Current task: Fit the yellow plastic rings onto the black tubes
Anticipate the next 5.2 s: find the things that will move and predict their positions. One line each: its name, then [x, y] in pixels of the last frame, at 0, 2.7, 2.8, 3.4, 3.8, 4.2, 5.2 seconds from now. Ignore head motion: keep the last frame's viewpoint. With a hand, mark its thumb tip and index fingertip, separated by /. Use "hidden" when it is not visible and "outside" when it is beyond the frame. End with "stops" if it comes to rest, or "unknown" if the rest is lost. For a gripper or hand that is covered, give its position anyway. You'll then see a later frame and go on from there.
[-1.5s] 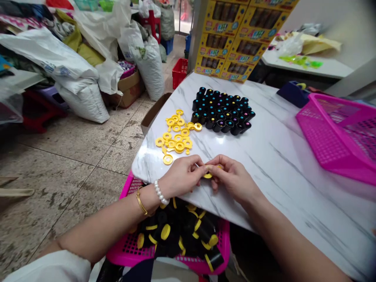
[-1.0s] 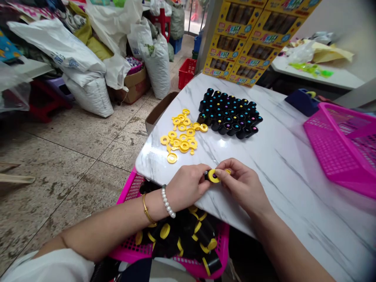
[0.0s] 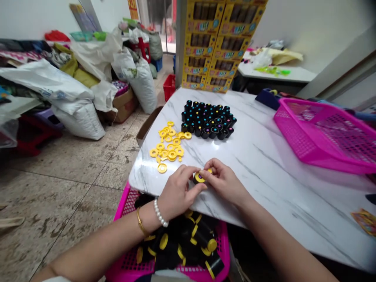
black tube: hidden [183, 128] [181, 143] [187, 174] stops
yellow plastic ring: hidden hidden hidden [198, 161] [190, 174] [189, 175] [191, 173]
left hand: [205, 178]/[202, 170] [187, 132]/[184, 128] [186, 147]/[184, 141] [193, 182]/[190, 169] [192, 182]/[191, 172] [191, 180]/[190, 175] [195, 179]/[195, 172]

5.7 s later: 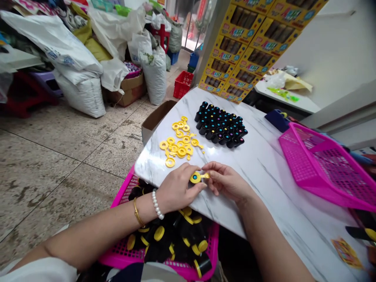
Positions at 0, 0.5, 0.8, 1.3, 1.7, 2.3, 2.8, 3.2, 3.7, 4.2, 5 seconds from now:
black tube: [192, 181] [204, 182] [194, 179] [194, 180] [195, 183] [193, 211] hidden hidden hidden hidden hidden
yellow plastic ring: [196, 178] [206, 179] [200, 179] [200, 179] [201, 178] hidden hidden hidden hidden hidden hidden
bunch of black tubes: hidden hidden hidden hidden hidden hidden hidden [221, 134] [221, 135] [221, 136] [224, 145]
left hand: [205, 185]/[203, 173] [207, 186]/[206, 159] [202, 187]/[204, 172] [201, 187]/[200, 178] [200, 188]/[202, 183] [192, 189]/[184, 192] [195, 132]/[191, 127] [203, 129]/[200, 120] [209, 136]/[205, 122] [211, 143]/[209, 123] [215, 156]/[221, 132]
right hand: [208, 171]/[203, 170] [204, 183]/[199, 175] [202, 178]/[200, 178] [204, 176]/[202, 174] [196, 179]/[200, 174] [189, 223]/[187, 200] unknown

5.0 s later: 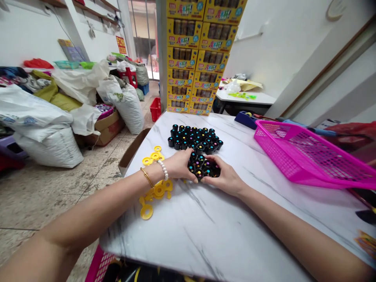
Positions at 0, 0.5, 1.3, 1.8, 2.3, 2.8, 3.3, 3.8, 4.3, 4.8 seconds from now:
bunch of black tubes: [203, 167] [208, 185] [207, 175] [213, 190] stops
black tube: hidden hidden hidden hidden hidden [196, 201] [190, 230] [192, 247] [191, 249] [189, 256]
yellow plastic ring: [147, 211] [147, 211] [147, 211] [153, 217] [160, 223] [176, 231] [195, 239] [217, 250] [199, 244] [195, 241]
left hand: [197, 183]/[196, 153] [202, 203]/[202, 167] [202, 192]/[205, 160] [209, 214]/[206, 164] [158, 233]/[164, 220] [191, 215]/[188, 197] [194, 236]/[192, 223] [196, 260]/[195, 239] [197, 258]/[197, 241] [197, 255]/[195, 253]
right hand: [203, 178]/[204, 158] [208, 195]/[208, 172] [208, 189]/[210, 163] [217, 207]/[218, 174] outside [187, 256]/[182, 251] [223, 272]/[211, 267] [218, 259]/[210, 243] [195, 236]/[194, 237] [194, 238]/[192, 230]

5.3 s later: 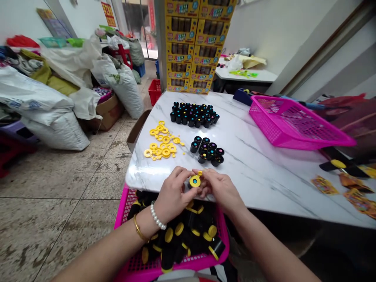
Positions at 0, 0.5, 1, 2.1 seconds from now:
black tube: [192, 184] [192, 186] [194, 222] hidden
yellow plastic ring: [195, 181] [196, 183] [194, 213] hidden
left hand: [198, 188]/[197, 177] [198, 191]/[201, 182] [199, 220]/[192, 219] [169, 181]/[169, 170]
right hand: [200, 170]/[193, 175] [192, 181]/[193, 177] [192, 227]/[186, 204] [190, 170]/[186, 160]

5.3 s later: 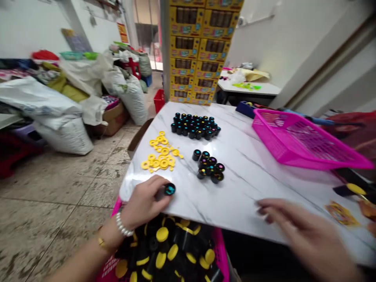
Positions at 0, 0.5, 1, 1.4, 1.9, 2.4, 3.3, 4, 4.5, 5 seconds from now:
black tube: [168, 190] [158, 195] [154, 187] [163, 192] [164, 196] [162, 195] [166, 195] [161, 197] [165, 216] hidden
yellow plastic ring: hidden hidden hidden [190, 191] [169, 196] [164, 192] [167, 196] [165, 195] [164, 205] hidden
yellow plastic ring: hidden hidden [180, 174] [189, 174] stops
yellow plastic ring: hidden hidden [170, 178] [169, 228] stops
left hand: [168, 196]/[172, 187] [157, 200]/[160, 192] [156, 193]/[158, 183] [163, 199]/[165, 189] [166, 201]/[169, 190] [168, 199]/[171, 191] [166, 188]/[168, 197] [171, 203]/[172, 192] [169, 223]/[165, 228] [169, 234]/[170, 222]
right hand: [272, 212]/[265, 203] [168, 167]/[169, 161] [170, 185]/[166, 173] [181, 189]/[187, 190] [170, 195]/[168, 189] [164, 191]/[172, 191] [164, 190]/[172, 191] [166, 190]/[167, 189] [162, 241]/[161, 203] outside/[167, 250]

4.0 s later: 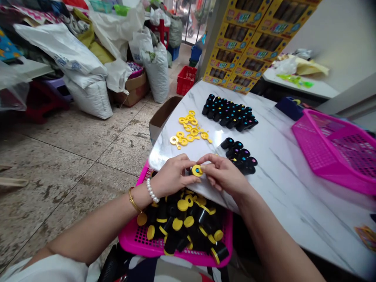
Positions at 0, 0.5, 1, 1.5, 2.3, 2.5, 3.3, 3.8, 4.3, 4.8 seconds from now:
black tube: [192, 171] [199, 188] hidden hidden hidden hidden hidden hidden hidden hidden
yellow plastic ring: [197, 170] [200, 179] hidden hidden hidden hidden hidden hidden hidden hidden
yellow plastic ring: [189, 201] [189, 201] [189, 201] [195, 203] [206, 207] [205, 208] [246, 206] [250, 206] [234, 192] [234, 190]
black tube: hidden hidden hidden hidden hidden hidden [246, 162] [241, 192] [231, 190] [240, 191]
left hand: [202, 179]/[203, 170] [206, 195]/[197, 198] [193, 204]/[192, 194] [198, 199]/[190, 188] [193, 197]/[194, 192] [192, 198]/[190, 200] [247, 209]/[242, 185] [233, 194]/[234, 187] [230, 197]/[229, 191] [241, 189]/[234, 193]
right hand: [202, 166]/[200, 165] [193, 208]/[199, 176] [193, 241]/[188, 216] [205, 235]/[201, 213] [215, 226]/[209, 216] [218, 227]/[212, 217] [251, 208]/[248, 206] [263, 205]/[257, 205] [241, 184]/[241, 189] [243, 186]/[242, 190]

